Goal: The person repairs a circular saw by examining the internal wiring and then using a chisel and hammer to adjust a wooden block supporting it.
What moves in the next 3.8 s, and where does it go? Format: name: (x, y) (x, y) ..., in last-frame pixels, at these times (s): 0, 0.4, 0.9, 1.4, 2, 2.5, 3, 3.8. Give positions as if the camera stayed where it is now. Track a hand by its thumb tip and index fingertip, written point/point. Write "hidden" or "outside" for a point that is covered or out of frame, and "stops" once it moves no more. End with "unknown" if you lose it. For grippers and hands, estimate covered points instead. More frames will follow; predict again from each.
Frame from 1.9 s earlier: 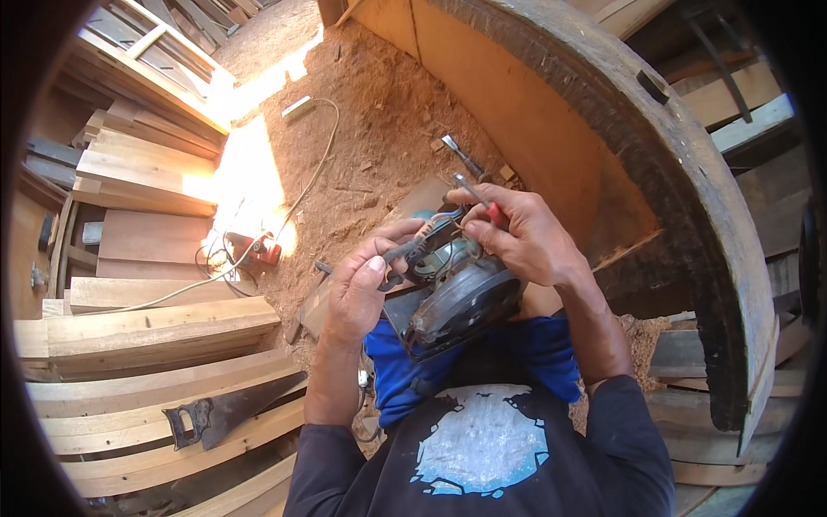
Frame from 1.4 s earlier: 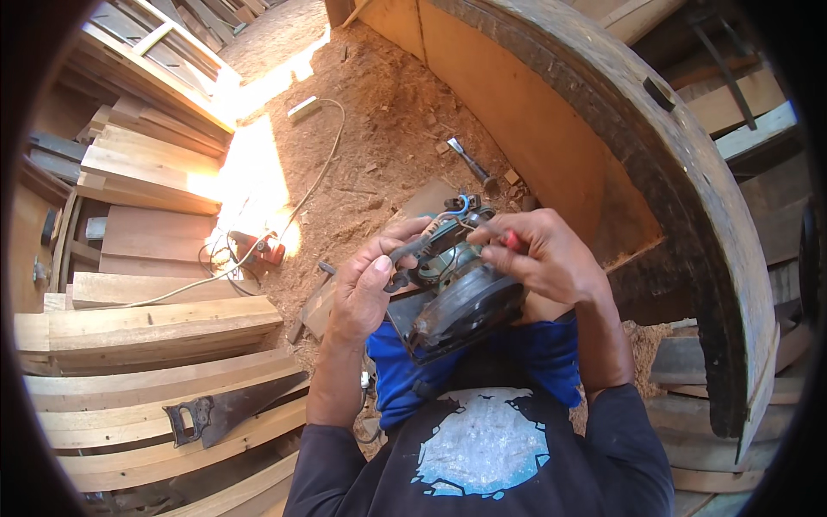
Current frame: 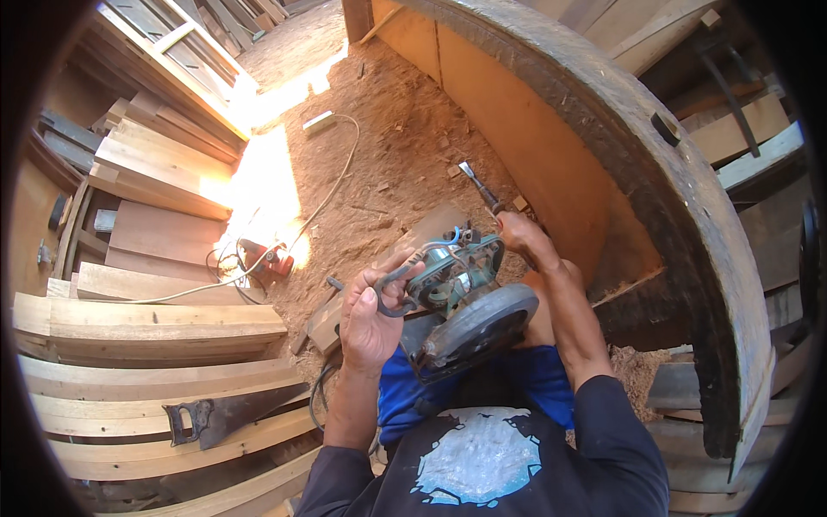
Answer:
right hand: (500, 233)/(501, 228) (506, 235)/(504, 225) (687, 360)/(674, 315) unknown

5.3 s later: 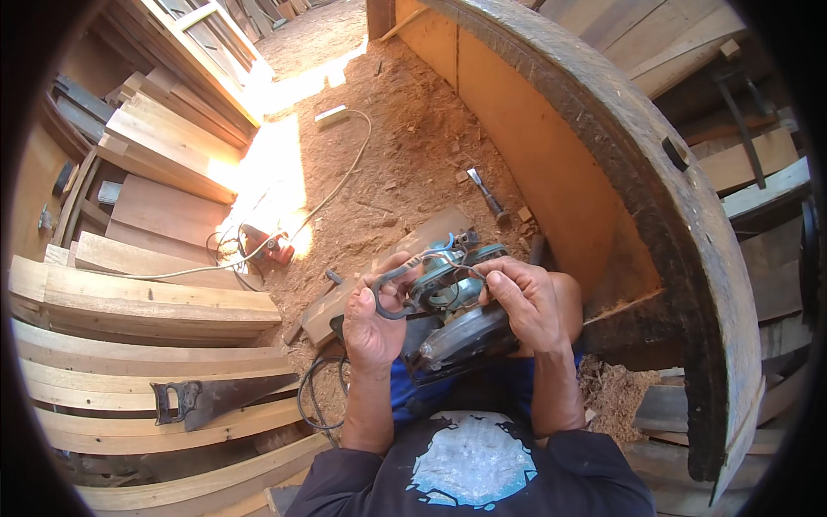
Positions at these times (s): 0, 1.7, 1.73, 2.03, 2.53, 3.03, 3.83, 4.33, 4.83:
left hand: (360, 294)/(385, 276) (372, 297)/(395, 289) (372, 297)/(395, 289) (374, 298)/(394, 288) (371, 304)/(391, 297) (397, 341)/(408, 336) (435, 339)/(426, 302) (430, 319)/(428, 303) (426, 307)/(428, 293)
right hand: (490, 276)/(472, 274) (495, 277)/(483, 280) (495, 278)/(483, 280) (494, 279)/(482, 281) (493, 285)/(481, 288) (498, 276)/(485, 273) (508, 275)/(509, 244) (515, 274)/(514, 247) (514, 268)/(511, 236)

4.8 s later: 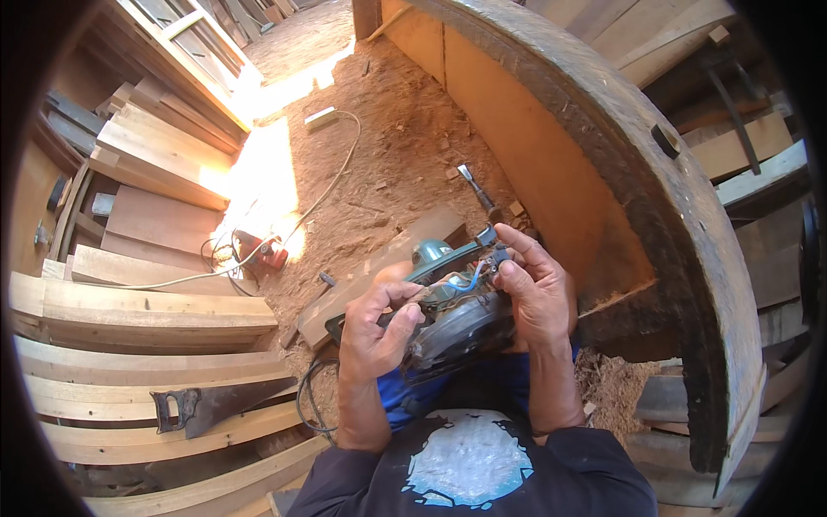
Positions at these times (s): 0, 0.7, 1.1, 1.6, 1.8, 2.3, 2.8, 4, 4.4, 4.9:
left hand: (415, 307)/(416, 292) (391, 302)/(399, 294) (378, 294)/(389, 291) (371, 286)/(388, 294) (367, 285)/(388, 291) (363, 292)/(390, 276) (375, 284)/(391, 273) (391, 272)/(404, 269) (378, 267)/(395, 260) (384, 270)/(396, 261)
right hand: (502, 264)/(498, 232) (511, 257)/(511, 225) (505, 258)/(507, 227) (502, 254)/(497, 232) (501, 254)/(495, 236) (507, 254)/(495, 240) (483, 258)/(478, 234) (424, 258)/(417, 252) (414, 248)/(407, 247) (410, 246)/(407, 242)

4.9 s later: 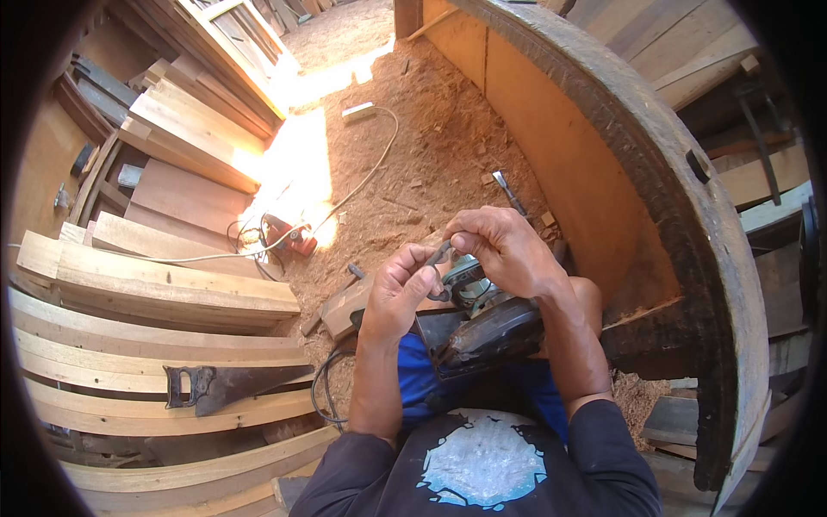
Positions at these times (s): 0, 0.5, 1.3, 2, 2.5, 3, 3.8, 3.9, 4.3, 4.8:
left hand: (428, 264)/(440, 257) (422, 263)/(433, 256) (416, 262)/(426, 258) (414, 264)/(425, 258) (434, 272)/(444, 262) (470, 292)/(473, 278) (470, 297)/(481, 279) (470, 296)/(485, 278) (453, 311)/(463, 262) (458, 287)/(462, 278)
right hand: (457, 243)/(453, 239) (520, 207)/(509, 202) (534, 252)/(522, 248) (533, 253)/(520, 251) (522, 260)/(521, 235) (496, 277)/(493, 258) (504, 311)/(503, 292) (509, 309)/(509, 290) (521, 308)/(522, 290) (537, 326)/(537, 306)

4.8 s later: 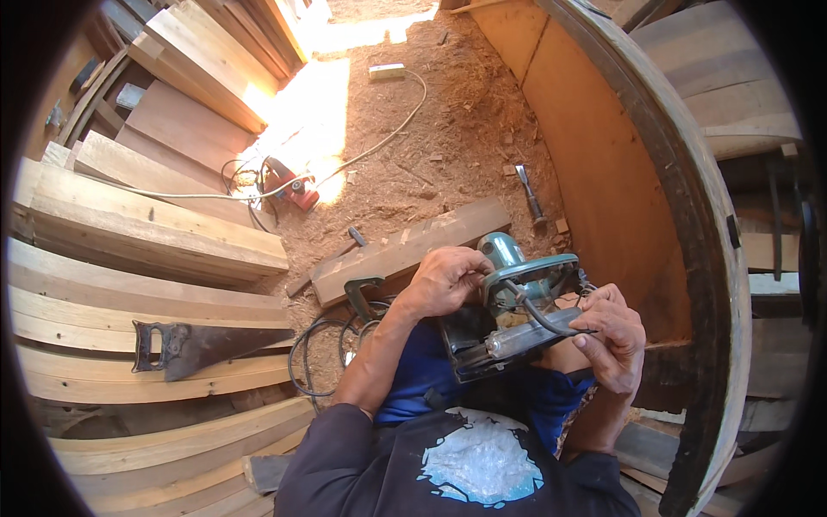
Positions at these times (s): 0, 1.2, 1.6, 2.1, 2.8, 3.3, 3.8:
green circular saw with exposed wiring: (519, 313) (526, 320) (539, 324) (532, 317) stops
left hand: (480, 281)/(488, 273) (504, 285)/(518, 269) (523, 303)/(530, 257) (454, 257)/(472, 220) (458, 258)/(472, 253) (450, 246)/(467, 241) (449, 235)/(462, 239)
right hand: (572, 343)/(576, 323) (565, 327)/(571, 306) (555, 296)/(556, 262) (553, 265)/(548, 241) (562, 245)/(547, 244) (563, 244)/(548, 236) (565, 236)/(549, 233)

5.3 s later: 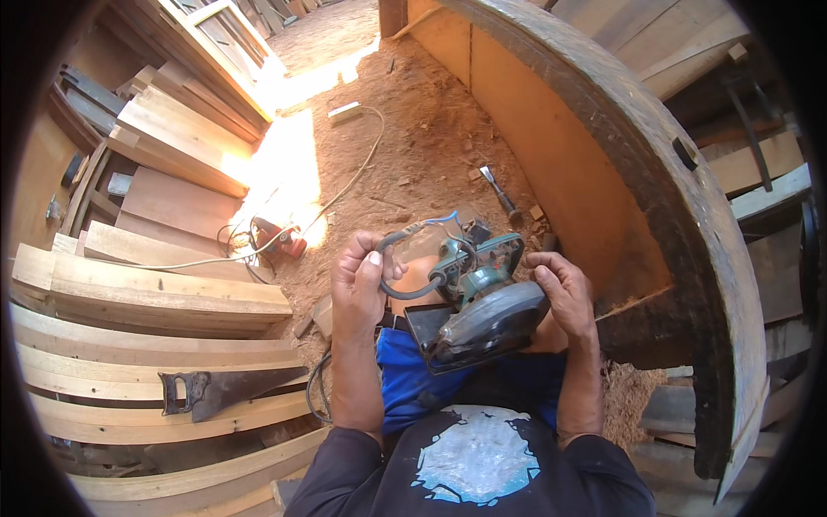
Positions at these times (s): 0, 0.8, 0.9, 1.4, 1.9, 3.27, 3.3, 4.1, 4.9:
left hand: (376, 252)/(389, 245) (391, 246)/(405, 243) (390, 247)/(404, 244) (385, 250)/(395, 248) (385, 256)/(394, 258) (421, 369)/(428, 360) (421, 369)/(428, 360) (435, 298)/(441, 282) (477, 295)/(484, 290)
right hand: (537, 268)/(527, 261) (491, 253)/(482, 229) (492, 253)/(482, 229) (494, 255)/(484, 232) (494, 261)/(486, 241) (501, 288)/(501, 265) (501, 288)/(501, 266) (497, 286)/(494, 263) (494, 288)/(486, 264)

